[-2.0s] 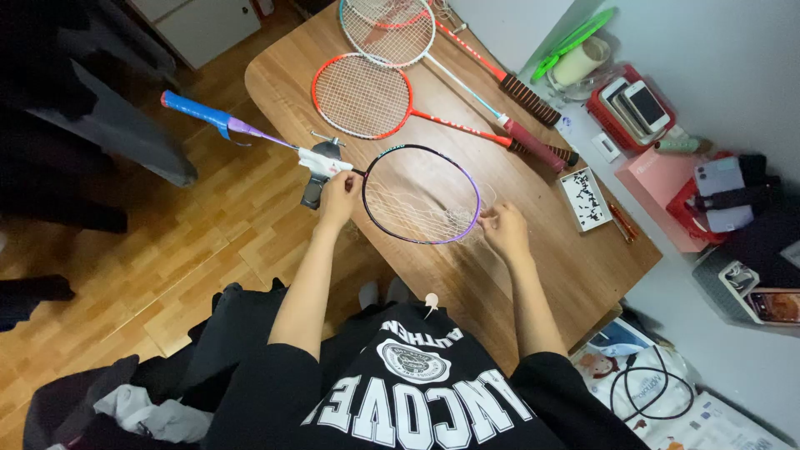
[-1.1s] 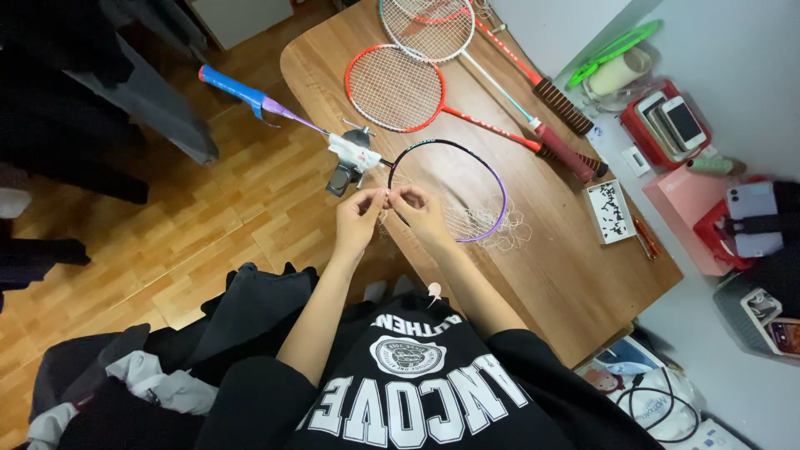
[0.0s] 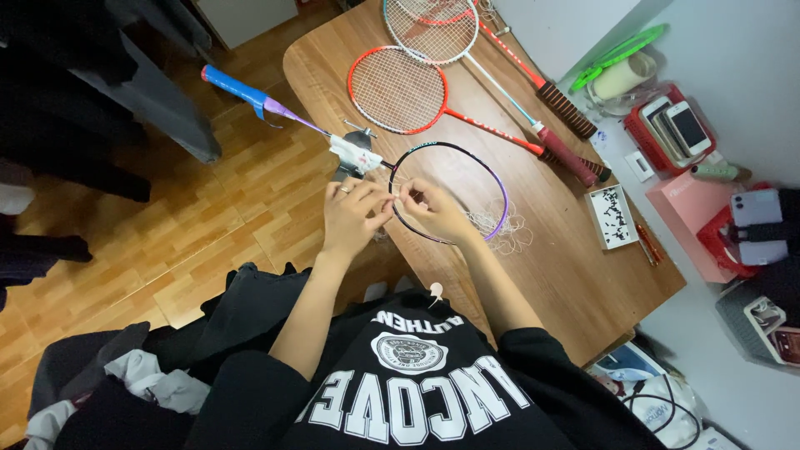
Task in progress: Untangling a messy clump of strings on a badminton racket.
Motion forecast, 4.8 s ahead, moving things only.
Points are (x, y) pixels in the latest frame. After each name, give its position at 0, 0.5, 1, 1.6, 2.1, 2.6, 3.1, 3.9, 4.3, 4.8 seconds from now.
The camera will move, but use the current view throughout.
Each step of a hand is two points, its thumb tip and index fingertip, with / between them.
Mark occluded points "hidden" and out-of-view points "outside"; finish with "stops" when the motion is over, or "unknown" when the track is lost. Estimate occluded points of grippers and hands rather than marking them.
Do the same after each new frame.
left hand: (390, 201)/(392, 199) (399, 201)/(394, 181) (383, 205)/(401, 178) (392, 188)/(385, 194) (391, 185)/(386, 192) (397, 187)/(396, 191) (408, 189)/(405, 185) stops
right hand: (403, 197)/(402, 197) (404, 187)/(389, 182) (410, 200)/(406, 192) (409, 208)/(405, 212) (414, 211)/(410, 217) (408, 200)/(408, 202) (408, 194)/(410, 192) (416, 187)/(414, 188) stops

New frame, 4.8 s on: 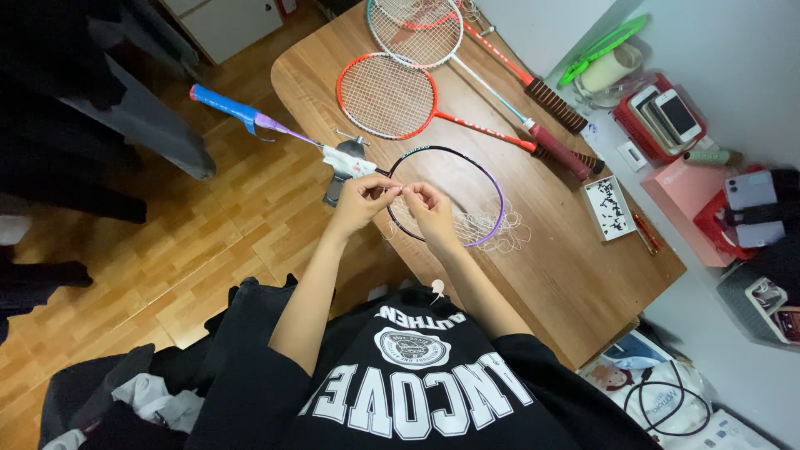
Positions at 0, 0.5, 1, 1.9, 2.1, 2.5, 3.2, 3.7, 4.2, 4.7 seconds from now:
tangled white racket strings: (468, 226) (469, 226) (468, 224) (439, 227) (439, 224) (438, 222) (428, 233) (437, 227) (445, 224) (453, 230)
left hand: (399, 194)/(399, 187) (403, 195)/(404, 189) (396, 231)/(405, 224) (423, 279)/(431, 263) (418, 270)/(428, 262) (427, 278)/(428, 271) (427, 281)/(424, 287) (432, 266)/(426, 273) (433, 217)/(428, 216) (432, 235)/(426, 233)
right hand: (405, 191)/(402, 191) (409, 191)/(408, 191) (395, 226)/(394, 219) (426, 287)/(436, 277) (421, 275)/(437, 262) (427, 277)/(439, 279) (434, 274)/(434, 277) (439, 256)/(439, 262) (432, 212)/(437, 211) (417, 237)/(435, 227)

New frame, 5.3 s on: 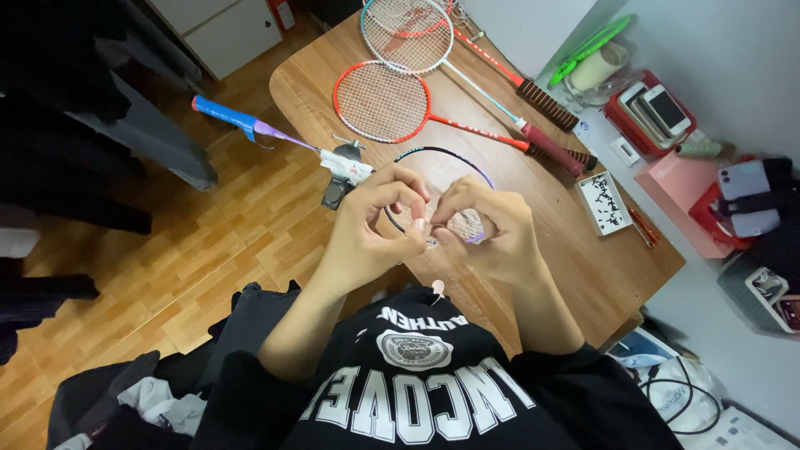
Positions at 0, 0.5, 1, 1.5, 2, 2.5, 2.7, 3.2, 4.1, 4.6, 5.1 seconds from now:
tangled white racket strings: (440, 225) (442, 221) (444, 223) (451, 220) (454, 234) (454, 237) (443, 245) (436, 246) (434, 245) (430, 247) (436, 244)
left hand: (427, 228)/(422, 226) (438, 228)/(432, 225) (440, 227)/(434, 224) (447, 230)/(440, 227) (452, 246)/(449, 244) (446, 259)/(447, 257) (451, 270)/(451, 266) (450, 268)/(446, 264) (447, 248)/(443, 247) (450, 246)/(443, 241) (456, 244)/(449, 238)
right hand: (427, 231)/(435, 223) (436, 225)/(444, 227) (447, 221)/(446, 228) (452, 223)/(456, 227) (447, 237)/(460, 243) (447, 256)/(461, 257) (451, 262)/(462, 260) (447, 251)/(462, 260) (448, 248)/(448, 251) (444, 246)/(451, 253) (453, 246)/(458, 255)

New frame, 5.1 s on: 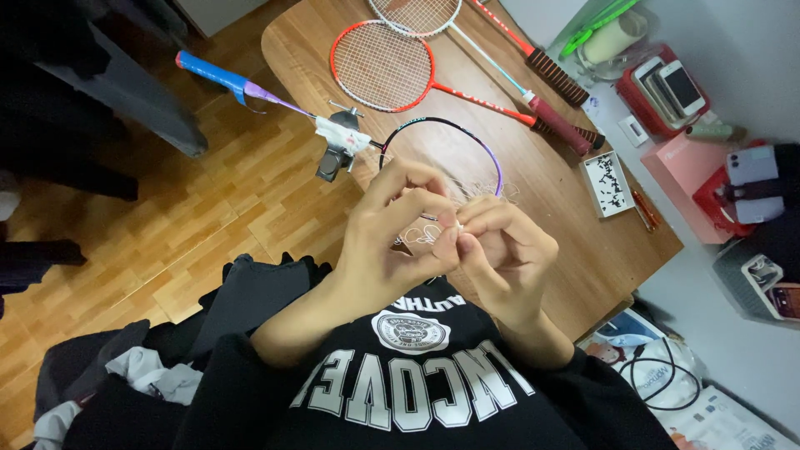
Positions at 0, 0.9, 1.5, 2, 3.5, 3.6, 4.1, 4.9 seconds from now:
left hand: (458, 230)/(452, 224) (460, 224)/(453, 225) (455, 237)/(449, 232) (446, 248)/(445, 242) (444, 237)/(439, 233) (446, 236)/(443, 233) (445, 227)/(436, 224) (440, 226)/(435, 222)
right hand: (455, 232)/(459, 240) (459, 225)/(458, 235) (453, 235)/(461, 227) (452, 237)/(464, 243) (443, 232)/(455, 226) (452, 222)/(459, 227) (452, 213)/(458, 212) (444, 219)/(454, 213)

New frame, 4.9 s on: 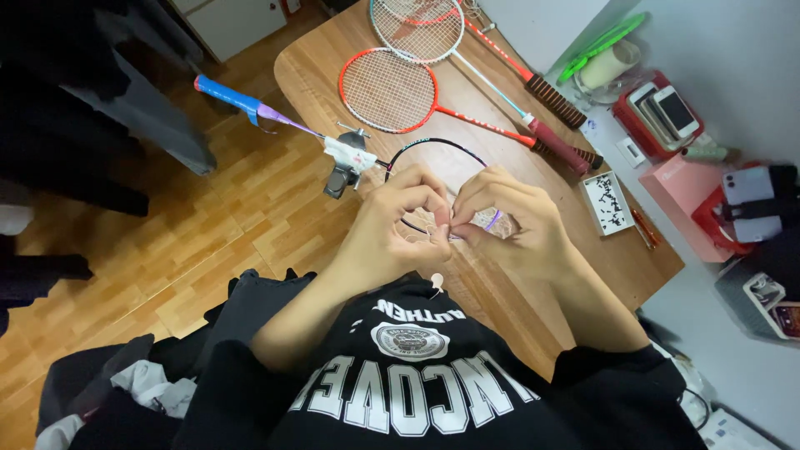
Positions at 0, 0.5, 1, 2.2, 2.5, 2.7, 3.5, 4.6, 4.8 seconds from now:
tangled white racket strings: (438, 226) (453, 223) (452, 222) (452, 218) (454, 220) (459, 227) (464, 241) stops
left hand: (445, 235)/(441, 231) (451, 233)/(447, 226) (447, 233)/(442, 229) (447, 233)/(441, 228) (448, 232)/(442, 230) (453, 232)/(447, 230) (455, 243)/(452, 236) (456, 249)/(451, 249) (455, 256)/(452, 251)
right hand: (450, 227)/(459, 222) (472, 220)/(460, 224) (475, 206)/(471, 219) (509, 188)/(504, 220) (538, 207)/(514, 241) (525, 274)/(479, 274) (449, 234)/(467, 238) (457, 248)/(468, 242) (460, 245)/(462, 241)

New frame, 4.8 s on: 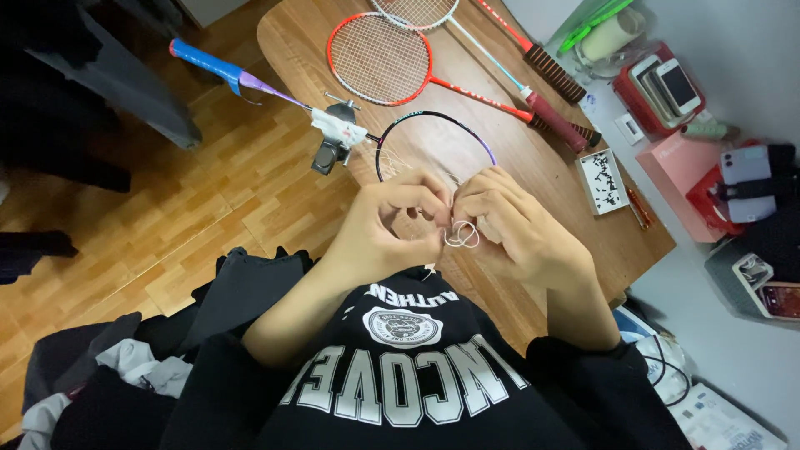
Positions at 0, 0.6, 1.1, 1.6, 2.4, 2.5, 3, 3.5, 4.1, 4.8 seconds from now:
tangled white racket strings: (456, 230) (448, 240) (445, 209) (447, 205) (464, 215) (465, 215) (463, 217) (456, 215) (457, 211) (456, 207)
left hand: (450, 241)/(447, 235) (442, 234)/(457, 240) (437, 222)/(439, 223) (442, 221)/(442, 221) (453, 216)/(461, 219) (453, 214)/(462, 217) (452, 219)/(463, 218) (445, 217)/(458, 215) (448, 204)/(456, 212) (449, 205)/(462, 206)
right hand: (455, 229)/(457, 225) (443, 235)/(441, 234) (445, 224)/(454, 209) (442, 214)/(455, 217) (464, 218)/(469, 212) (466, 214)/(470, 208) (470, 211)/(467, 215) (468, 209)/(461, 214) (464, 201)/(465, 204) (457, 205)/(467, 208)

